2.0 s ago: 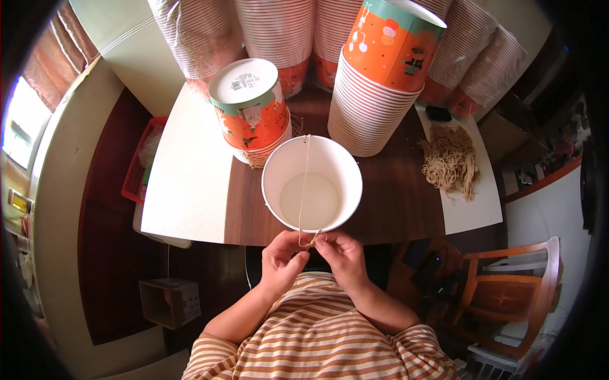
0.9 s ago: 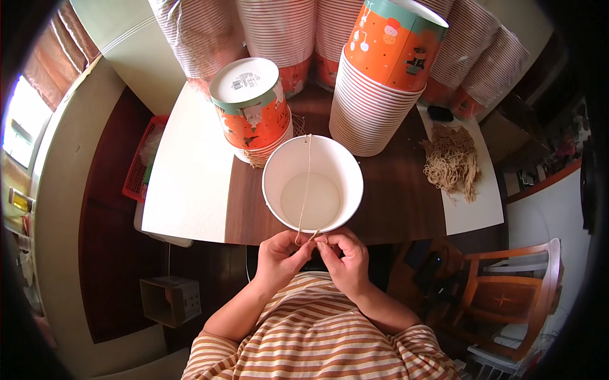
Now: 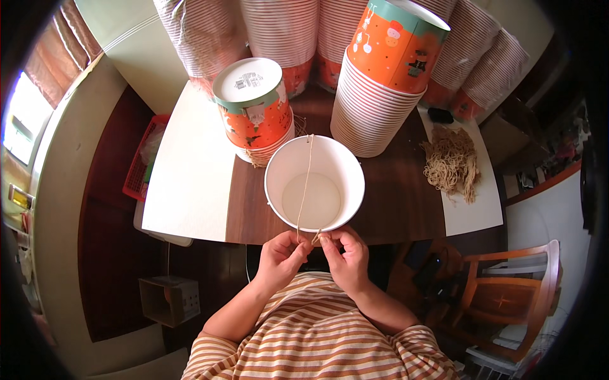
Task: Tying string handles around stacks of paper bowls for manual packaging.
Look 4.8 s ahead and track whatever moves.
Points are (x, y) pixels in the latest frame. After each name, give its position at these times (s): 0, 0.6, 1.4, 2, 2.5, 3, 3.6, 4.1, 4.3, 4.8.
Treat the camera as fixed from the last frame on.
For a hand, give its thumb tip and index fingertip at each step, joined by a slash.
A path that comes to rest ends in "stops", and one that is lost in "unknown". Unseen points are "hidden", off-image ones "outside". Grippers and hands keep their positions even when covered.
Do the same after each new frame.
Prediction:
orange paper bowl: (315, 185) (314, 182) (309, 184) (296, 184) (295, 181) (292, 175) (291, 171) (295, 174) (293, 177) (301, 175)
piece of tan string: (300, 211) (297, 210) (298, 210) (275, 210) (269, 211) (264, 208) (262, 204) (258, 202) (257, 207) (260, 199)
left hand: (306, 243)/(308, 246) (302, 242)/(308, 244) (301, 245)/(307, 251) (294, 245)/(284, 254) (305, 243)/(303, 229) (304, 239)/(303, 225) (300, 226)/(299, 219) (300, 232)/(298, 225) (301, 235)/(299, 230) (304, 230)/(303, 226)
right hand: (322, 237)/(324, 236) (312, 245)/(313, 240) (316, 236)/(316, 234) (320, 226)/(322, 226) (321, 230)/(319, 227) (315, 217)/(314, 218) (312, 211)/(310, 211) (311, 222)/(307, 219) (312, 225)/(311, 224) (309, 225)/(312, 222)

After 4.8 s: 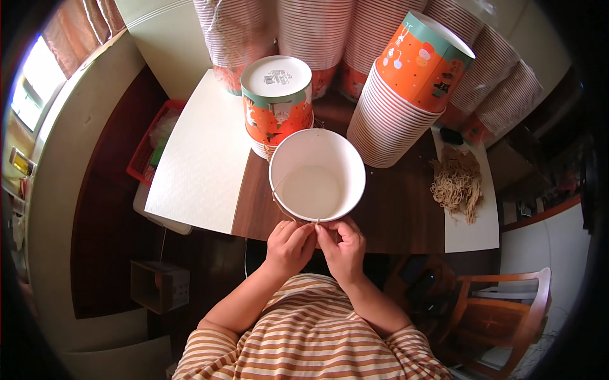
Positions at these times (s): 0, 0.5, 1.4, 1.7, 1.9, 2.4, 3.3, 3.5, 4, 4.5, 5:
orange paper bowl: (317, 177) (318, 176) (311, 175) (311, 172) (311, 171) (311, 168) (313, 166) (316, 174) (353, 188) (368, 150) (364, 122)
piece of tan string: (273, 195) (274, 191) (271, 193) (271, 190) (270, 188) (269, 187) (284, 176) (301, 150) (314, 260) (310, 226) (316, 203)
left hand: (313, 231)/(313, 226) (314, 231)/(314, 225) (313, 232)/(314, 228) (311, 233)/(313, 230) (310, 231)/(312, 227) (314, 231)/(314, 226) (267, 187)/(262, 180) (281, 179)/(272, 180) (292, 182)/(295, 164) (313, 224)/(287, 150) (364, 240)/(363, 210)
right hand: (319, 226)/(322, 223) (319, 227)/(321, 224) (319, 221)/(318, 221) (318, 216)/(319, 219) (319, 215)/(320, 218) (320, 213)/(321, 215) (348, 155)/(352, 154) (356, 170)/(357, 167) (402, 198)/(412, 166) (428, 170)/(430, 163) (419, 155)/(424, 158)

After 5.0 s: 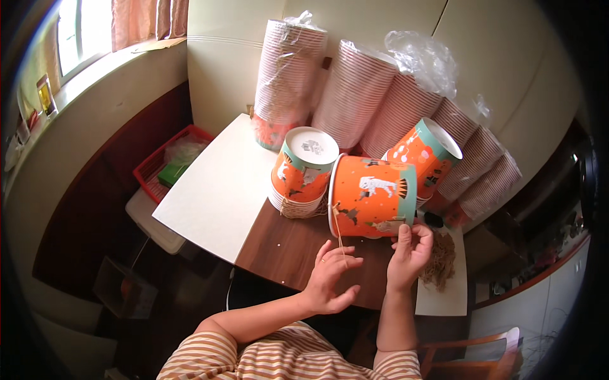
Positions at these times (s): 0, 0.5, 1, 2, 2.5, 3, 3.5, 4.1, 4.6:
orange paper bowl: (372, 197) (368, 191) (340, 141) (306, 162) stops
piece of tan string: (341, 241) (346, 236) (341, 182) (308, 200) (306, 202) (303, 206) (293, 204) (293, 204) hidden
left hand: (355, 285)/(358, 261) (354, 262)/(348, 233) (379, 190)/(373, 188) (350, 203)/(345, 198) (344, 210)/(339, 205) (337, 227)/(321, 213) (307, 278)/(310, 270) (378, 320)/(384, 305) (382, 334)/(392, 323)
right hand: (406, 225)/(409, 228) (413, 217)/(407, 221) (369, 155)/(377, 154) (323, 161)/(330, 153) (318, 165)/(326, 158) (322, 170)/(327, 156) (346, 216)/(347, 212) (316, 243)/(322, 244) (307, 257)/(315, 258)

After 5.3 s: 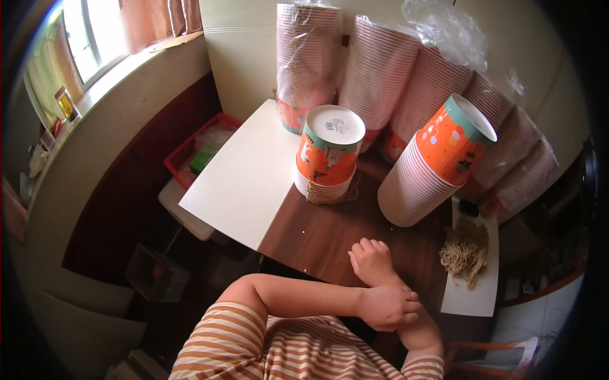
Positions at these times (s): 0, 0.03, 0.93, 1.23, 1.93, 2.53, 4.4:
orange paper bowl: (456, 139) (456, 139) (451, 138) (452, 137) (460, 224) (391, 239) (383, 245)
left hand: (398, 332)/(411, 319) (397, 330)/(410, 318) (435, 188)/(410, 140) (436, 182)/(413, 138) (408, 220)/(409, 213) (363, 222)/(361, 214) (346, 233)/(350, 227)
right hand: (349, 252)/(355, 251) (350, 252)/(357, 251) (466, 141)/(477, 129) (468, 126)/(477, 126) (484, 269)/(483, 261) (367, 290)/(362, 289) (565, 207)/(561, 205)

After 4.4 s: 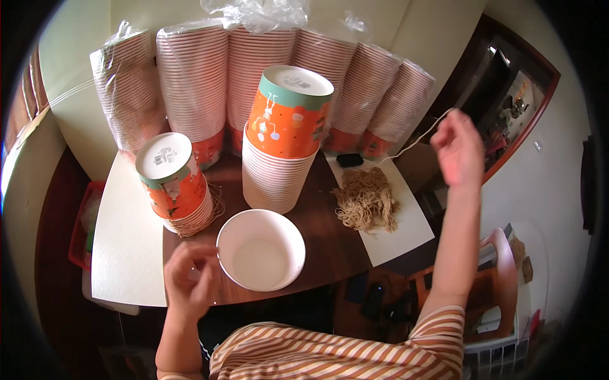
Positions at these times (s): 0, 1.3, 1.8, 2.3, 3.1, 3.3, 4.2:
piece of tan string: (419, 139) (279, 307) (279, 297) (280, 296) (280, 296) (280, 295) (233, 230)
left hand: (215, 260)/(215, 253) (279, 320)/(281, 313) (271, 313)/(277, 311) (272, 312)/(277, 311) (272, 317)/(274, 310) (271, 318)/(274, 311) (219, 235)/(222, 229)
right hand: (458, 117)/(451, 116) (286, 325)/(267, 298) (285, 311)/(280, 305) (285, 310)/(281, 305) (282, 314)/(283, 308) (281, 311)/(281, 314) (241, 231)/(246, 234)

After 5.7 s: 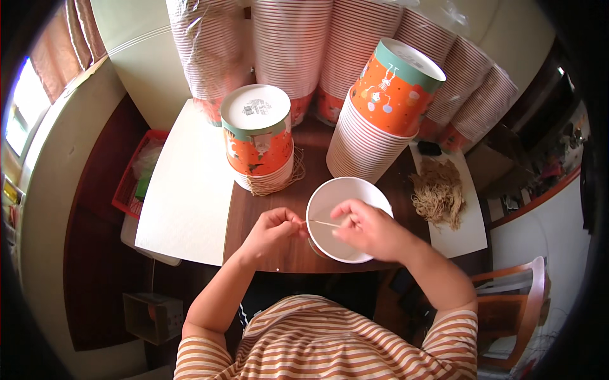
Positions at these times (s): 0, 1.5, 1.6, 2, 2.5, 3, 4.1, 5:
orange paper bowl: (348, 220) (341, 210) (338, 208) (335, 205) (322, 205) (318, 206) (318, 206) (297, 210)
piece of tan string: (325, 223) (321, 251) (318, 253) (319, 253) (312, 255) (312, 256) (312, 255) (307, 258)
left hand: (297, 224)/(299, 226) (313, 262)/(319, 249) (313, 258)/(315, 247) (318, 257)/(318, 256) (307, 261)/(310, 264) (308, 262)/(309, 262) (305, 268)/(307, 261) (295, 264)/(297, 262)
right hand: (335, 235)/(334, 220) (321, 268)/(323, 265) (321, 265)/(324, 262) (328, 253)/(329, 251) (318, 256)/(311, 255) (315, 259)/(311, 257) (316, 261)/(312, 260) (315, 252)/(318, 251)

